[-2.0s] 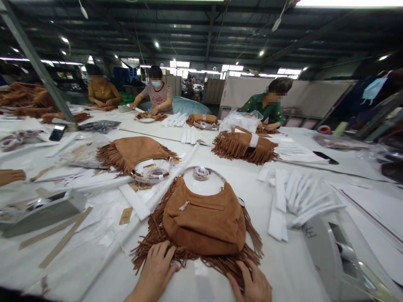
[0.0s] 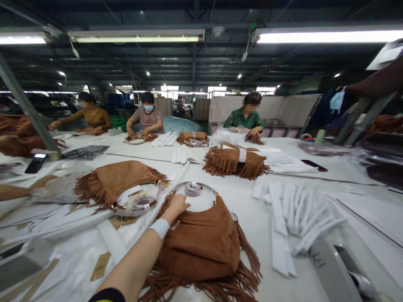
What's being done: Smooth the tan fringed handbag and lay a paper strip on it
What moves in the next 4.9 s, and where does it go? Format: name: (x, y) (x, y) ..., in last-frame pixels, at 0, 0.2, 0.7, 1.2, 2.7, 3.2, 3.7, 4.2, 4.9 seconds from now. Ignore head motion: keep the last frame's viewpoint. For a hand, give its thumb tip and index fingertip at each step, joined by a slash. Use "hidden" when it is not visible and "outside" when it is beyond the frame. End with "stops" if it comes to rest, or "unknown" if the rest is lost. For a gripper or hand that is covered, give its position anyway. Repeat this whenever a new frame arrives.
left hand: (189, 203)/(186, 200) (192, 204)/(189, 201) (197, 202)/(194, 200) (195, 252)/(195, 228) (193, 239)/(187, 247) (182, 250)/(179, 243) (182, 234)/(181, 240) (183, 233)/(182, 240) (183, 292)/(183, 275)

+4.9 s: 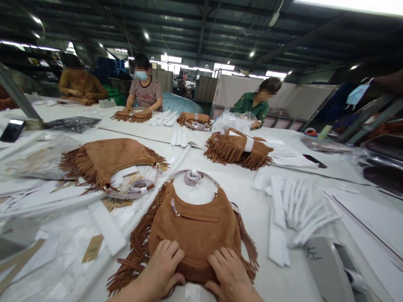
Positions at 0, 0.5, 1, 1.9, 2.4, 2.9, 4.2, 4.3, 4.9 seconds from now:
left hand: (182, 278)/(182, 262) (177, 277)/(178, 261) (178, 258)/(174, 254) (204, 259)/(204, 253) (204, 260)/(203, 254) (176, 277)/(181, 253) (144, 246)/(143, 250) (148, 246)/(147, 250) (157, 273)/(162, 241)
right hand: (208, 282)/(210, 266) (226, 275)/(225, 254) (227, 262)/(220, 253) (234, 272)/(229, 277) (229, 274)/(231, 258) (216, 279)/(213, 256) (190, 265)/(187, 256) (191, 264)/(187, 255) (183, 267)/(179, 252)

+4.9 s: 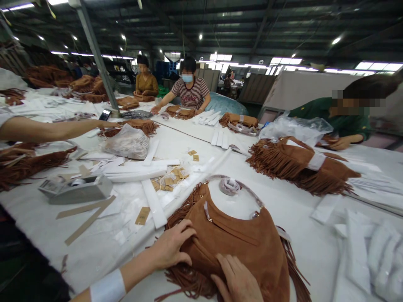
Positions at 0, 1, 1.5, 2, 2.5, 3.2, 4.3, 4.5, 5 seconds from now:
tan fringed handbag: (232, 247) (233, 245) (228, 252) (228, 250) (229, 249) (229, 251) (228, 256) (228, 253) (227, 252)
left hand: (191, 263)/(198, 236) (185, 242)/(188, 243) (189, 256)/(206, 248) (222, 300)/(223, 277) (219, 280)/(222, 282) (221, 287)/(220, 287) (198, 264)/(196, 263) (201, 259)/(197, 259) (205, 251)/(198, 252)
right hand: (216, 271)/(214, 254) (204, 248)/(197, 249) outside/(244, 287) outside/(241, 288) (250, 301)/(245, 295) outside (249, 291)/(256, 297) (248, 278)/(254, 287) (246, 264)/(249, 278)

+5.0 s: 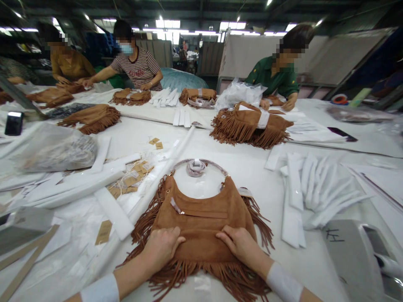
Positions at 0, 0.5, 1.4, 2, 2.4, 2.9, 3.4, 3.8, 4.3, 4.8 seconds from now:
left hand: (181, 236)/(176, 239) (183, 234)/(176, 236) (185, 250)/(202, 244) (185, 251)/(200, 245) (177, 250)/(193, 245) (177, 250)/(193, 244) (197, 257)/(207, 255) (199, 250)/(212, 249) (203, 284)/(215, 245) (197, 269)/(211, 245)
right hand: (218, 232)/(223, 241) (216, 228)/(222, 233) (223, 235)/(220, 238) (202, 231)/(206, 236) (200, 230)/(205, 235) (215, 229)/(218, 237) (216, 233)/(218, 237) (216, 229)/(218, 231) (209, 266)/(203, 240) (221, 261)/(205, 244)

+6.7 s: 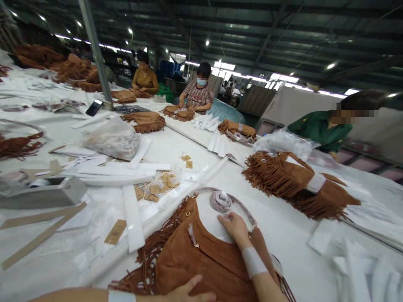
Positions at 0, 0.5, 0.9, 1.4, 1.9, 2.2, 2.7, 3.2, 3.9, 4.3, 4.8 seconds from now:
tan fringed handbag: (211, 267) (212, 270) (212, 272) (213, 276) (216, 278) (215, 280) (217, 280) (216, 279) (212, 287) stops
translucent white paper strip: (223, 230) (226, 215) (220, 209) (222, 256) (213, 277) (214, 276) (215, 270) (214, 279) (212, 288) (212, 284) (213, 283)
right hand: (221, 215)/(227, 218) (222, 211)/(222, 212) (225, 199)/(224, 201) (232, 263)/(221, 253) outside outside outside/(207, 301) outside (214, 231)/(214, 218) outside outside

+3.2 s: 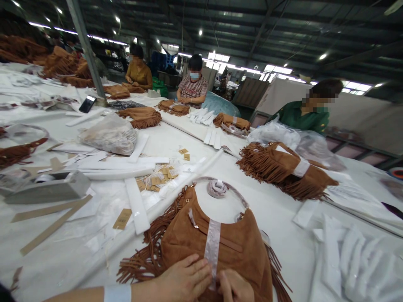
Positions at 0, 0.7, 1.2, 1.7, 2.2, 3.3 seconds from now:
tan fringed handbag: (214, 249) (211, 256) (211, 256) (212, 256) (213, 256) (214, 260)
translucent white paper strip: (212, 247) (210, 256) (210, 250) (211, 251) stops
left hand: (202, 297)/(214, 275) (194, 298)/(211, 280) outside/(213, 279) (193, 293)/(211, 284) (196, 295)/(210, 284) outside/(211, 283)
right hand: (223, 271)/(214, 272) (211, 213)/(211, 202) outside/(215, 276) outside outside unknown

